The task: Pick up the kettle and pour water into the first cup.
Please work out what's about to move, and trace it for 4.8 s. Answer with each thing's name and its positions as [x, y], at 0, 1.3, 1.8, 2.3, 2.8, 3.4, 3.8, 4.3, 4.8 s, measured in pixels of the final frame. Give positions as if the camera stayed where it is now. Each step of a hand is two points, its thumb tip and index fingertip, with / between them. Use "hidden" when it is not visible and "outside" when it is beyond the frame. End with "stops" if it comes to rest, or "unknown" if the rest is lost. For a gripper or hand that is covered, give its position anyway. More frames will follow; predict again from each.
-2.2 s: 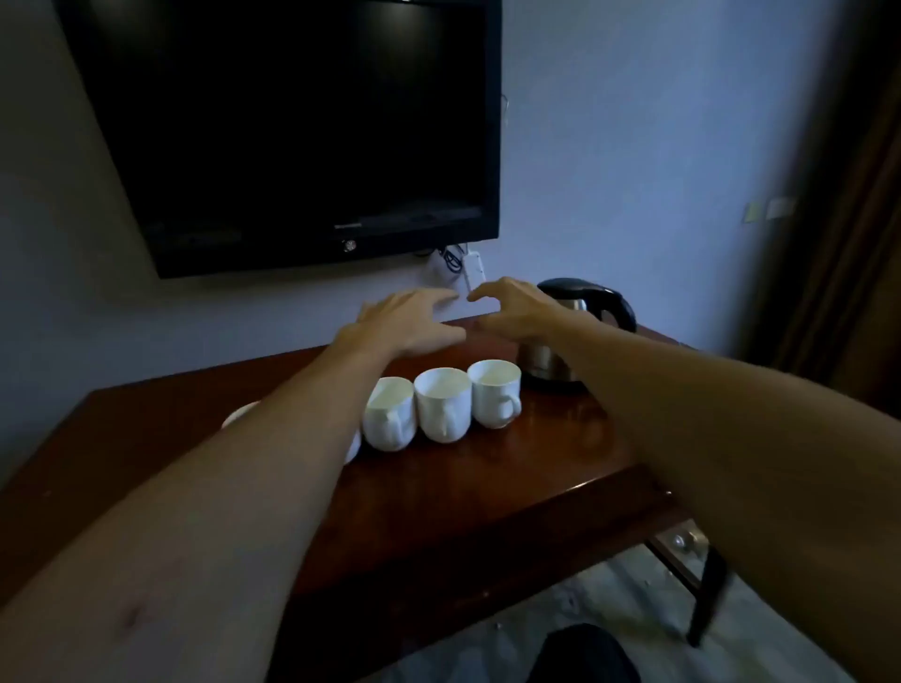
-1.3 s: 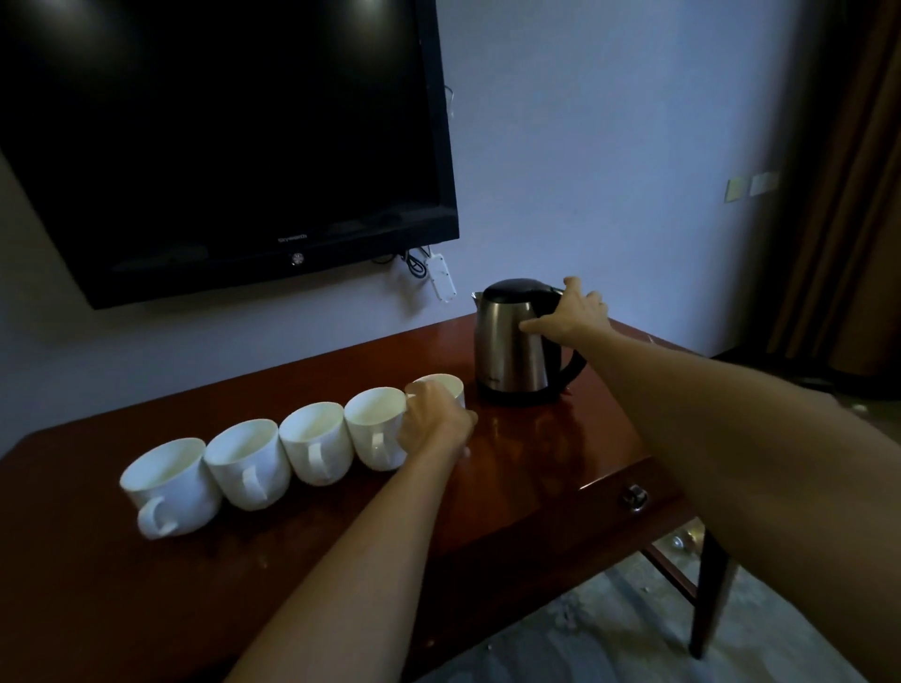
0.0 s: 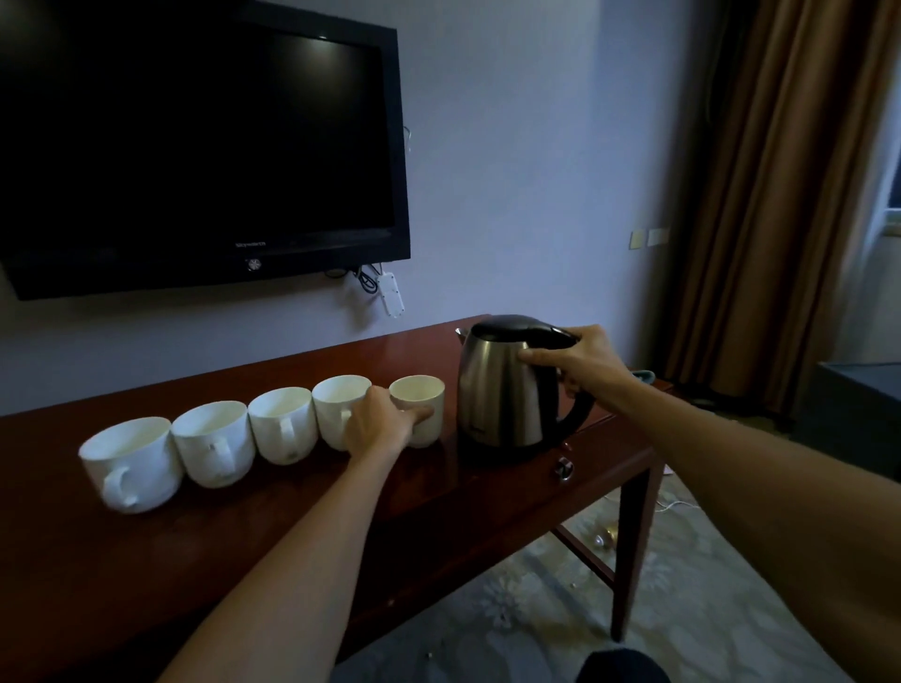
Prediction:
left hand: [433, 406]/[398, 406] [428, 405]/[399, 397] [435, 402]/[406, 400] [429, 402]/[404, 390] [424, 402]/[395, 380] [425, 398]/[396, 376] [426, 399]/[398, 377] stops
right hand: [520, 355]/[532, 352] [511, 342]/[506, 305] [509, 341]/[500, 306] [508, 342]/[496, 308] [503, 341]/[490, 309] stops

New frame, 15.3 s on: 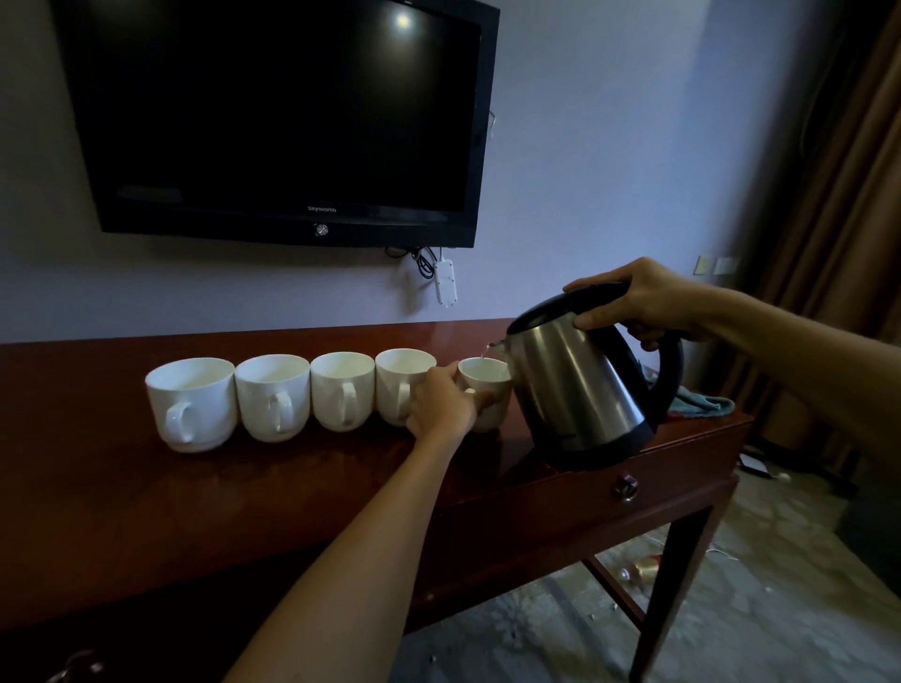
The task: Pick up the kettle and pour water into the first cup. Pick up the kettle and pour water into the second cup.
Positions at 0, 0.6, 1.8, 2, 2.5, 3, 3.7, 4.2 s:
steel kettle with black handle: [581, 379] [581, 379] [582, 383] [583, 382] [584, 383] [587, 386] [570, 405] [561, 410]
white ceramic cup: [484, 393] [484, 393] [482, 375] [481, 371] [479, 368] [471, 379] stops
white ceramic cup: [403, 384] [403, 384] [403, 384] [403, 384] [403, 384] [403, 384] [412, 394] [425, 409]
left hand: [487, 385]/[464, 358] [492, 386]/[471, 362] [500, 373]/[463, 364] [503, 369]/[461, 361] [514, 366]/[461, 358] [474, 384]/[417, 340] [450, 391]/[367, 357] [447, 404]/[407, 383]
right hand: [579, 326]/[563, 299] [578, 325]/[562, 297] [594, 347]/[615, 311] [596, 347]/[617, 310] [598, 347]/[619, 310] [598, 349]/[620, 309] [594, 372]/[602, 321] [584, 362]/[578, 313]

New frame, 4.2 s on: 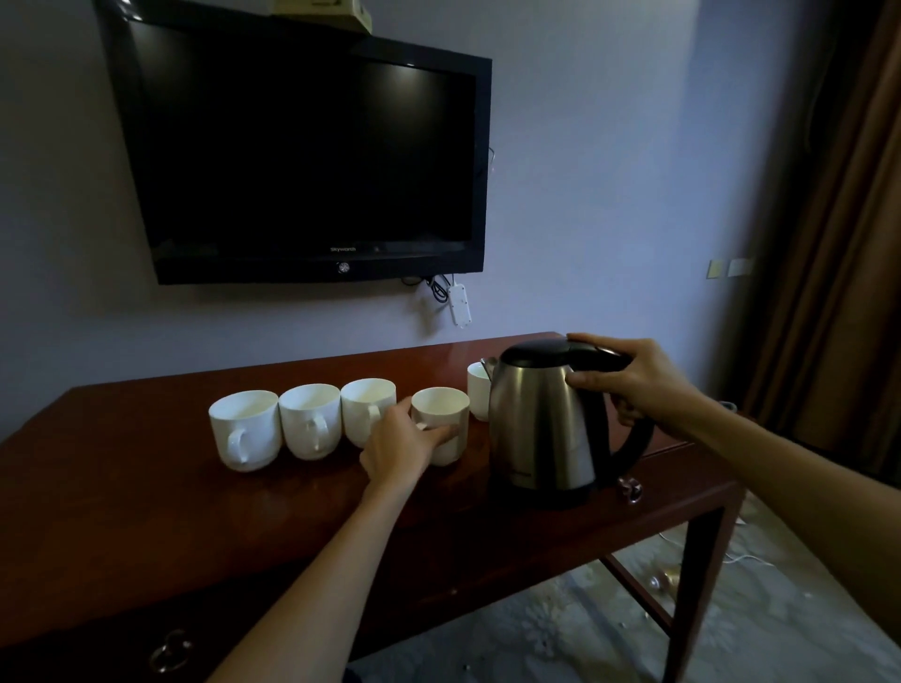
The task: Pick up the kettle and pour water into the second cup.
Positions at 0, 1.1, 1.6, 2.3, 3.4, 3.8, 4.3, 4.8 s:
steel kettle with black handle: [555, 421] [537, 405] stops
right hand: [570, 379]/[566, 336] [530, 351]/[513, 323] [524, 351]/[508, 325] [519, 351]/[502, 326] stops

